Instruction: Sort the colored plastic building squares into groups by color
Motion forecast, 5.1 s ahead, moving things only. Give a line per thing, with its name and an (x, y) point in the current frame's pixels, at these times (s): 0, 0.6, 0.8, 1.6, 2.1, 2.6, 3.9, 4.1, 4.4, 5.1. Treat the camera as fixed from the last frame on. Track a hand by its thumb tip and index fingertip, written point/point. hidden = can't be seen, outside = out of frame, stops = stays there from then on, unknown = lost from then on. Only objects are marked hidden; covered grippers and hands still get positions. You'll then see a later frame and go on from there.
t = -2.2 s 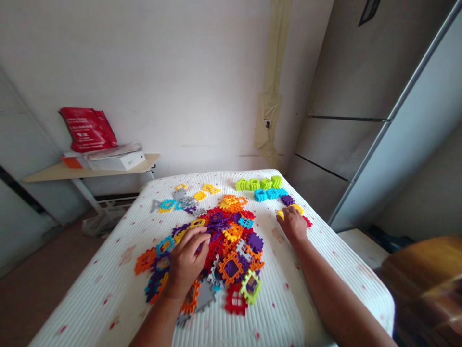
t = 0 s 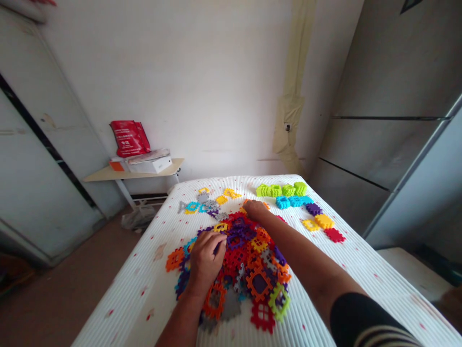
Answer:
solid yellow square: (243, 210) (233, 222) (237, 236) (236, 237) (235, 239) (263, 218) (320, 218) (327, 218) stops
light blue patterned square: (284, 233) (284, 233) (284, 233) (284, 233) (284, 233) (284, 233) (284, 233) (284, 233) (279, 230) (274, 230)
right hand: (248, 212)/(246, 211) (240, 216)/(234, 217) (246, 232)/(238, 227) (235, 249)/(233, 225) (236, 251)/(232, 232) (261, 228)/(262, 211) (310, 217)/(309, 206) (288, 227)/(278, 214) (273, 225)/(269, 218) (245, 233)/(238, 219)

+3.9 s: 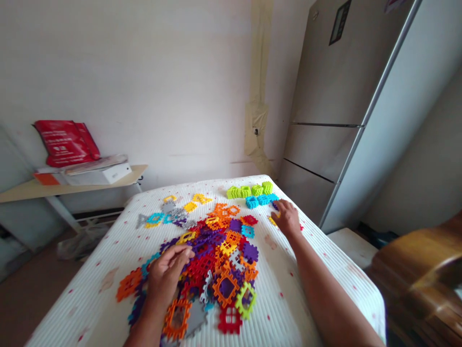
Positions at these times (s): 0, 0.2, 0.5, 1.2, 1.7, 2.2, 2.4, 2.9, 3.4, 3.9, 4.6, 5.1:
orange window-pattern square: hidden hidden hidden (207, 232) (194, 242) (194, 243) (192, 241) (189, 242) (193, 245) (198, 245) (280, 235) (304, 240)
light blue patterned square: (248, 231) (248, 231) (241, 230) stops
left hand: (188, 250)/(189, 249) (188, 250)/(189, 250) (188, 250)/(189, 250) (190, 250)/(190, 246) (188, 248)/(183, 250) (191, 251)/(186, 254) (187, 250)/(184, 254) (183, 247)/(178, 248) (189, 249)/(186, 239) (192, 250)/(186, 246) (187, 248)/(183, 240) (183, 248)/(181, 241)
right hand: (274, 213)/(273, 203) (256, 225)/(247, 214) (242, 226)/(238, 220) (210, 239)/(204, 225) (201, 249)/(190, 231) (202, 246)/(192, 230) (202, 246)/(195, 229) (202, 249)/(198, 238) (197, 258)/(194, 234) (195, 260)/(198, 238) (284, 244)/(280, 231) (310, 248)/(307, 240)

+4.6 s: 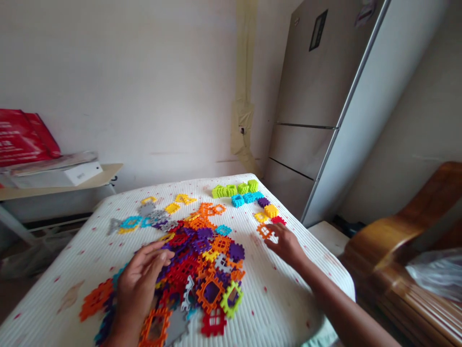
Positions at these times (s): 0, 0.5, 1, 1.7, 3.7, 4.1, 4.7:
orange window-pattern square: (265, 231) (287, 235) (288, 234) hidden (289, 234) stops
right hand: (268, 240)/(264, 228) (292, 242)/(289, 235) (291, 240)/(291, 235) (284, 229)/(279, 221) (236, 231)/(235, 233) stops

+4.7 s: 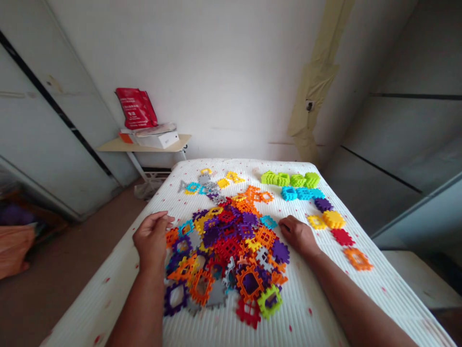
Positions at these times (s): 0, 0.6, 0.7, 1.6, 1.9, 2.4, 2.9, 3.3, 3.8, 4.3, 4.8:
light blue patterned square: (269, 223) (269, 223) (269, 223) (269, 223) (269, 223) (269, 223) (269, 223) (269, 223) (269, 223) (270, 223) (279, 216)
left hand: (167, 216)/(166, 213) (175, 217)/(174, 214) (176, 217)/(175, 213) stops
right hand: (283, 226)/(279, 228) (283, 226)/(278, 228) (283, 226)/(279, 227) (284, 225)/(279, 226) (284, 225)/(280, 226) (284, 225)/(280, 226) (284, 225)/(280, 226) (284, 225)/(280, 226) (284, 225)/(280, 226) (279, 229)/(271, 220) (287, 214)/(282, 211)

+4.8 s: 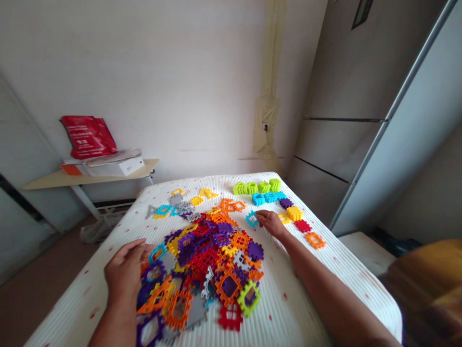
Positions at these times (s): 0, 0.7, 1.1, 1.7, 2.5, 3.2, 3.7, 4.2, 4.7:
light blue patterned square: (252, 220) (254, 222) (272, 195) (270, 194) hidden hidden hidden hidden hidden
left hand: (148, 244)/(144, 241) (148, 244)/(143, 240) (148, 244)/(143, 240) (148, 245)/(144, 240) (140, 244)/(141, 241) (157, 264)/(160, 259) (162, 263)/(168, 244) (159, 253)/(163, 243) unknown
right hand: (258, 216)/(254, 216) (254, 228)/(256, 220) (274, 201)/(270, 189) (273, 198)/(268, 189) (259, 214)/(253, 212) (253, 230)/(250, 232) stops

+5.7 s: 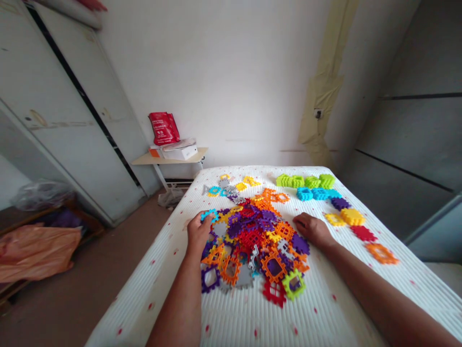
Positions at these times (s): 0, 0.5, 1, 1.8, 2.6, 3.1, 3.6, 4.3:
light blue open-frame square: (209, 216) (215, 221) (252, 227) (303, 216) (305, 207) (304, 190) stops
left hand: (212, 215)/(213, 216) (220, 217)/(214, 216) (244, 225)/(245, 229) (207, 214)/(207, 211) unknown
right hand: (298, 223)/(293, 224) (299, 221)/(294, 221) (265, 232)/(262, 219) (305, 222)/(299, 211) (304, 211)/(309, 205) (304, 191)/(309, 189) (301, 191)/(305, 185) (292, 218)/(291, 223)

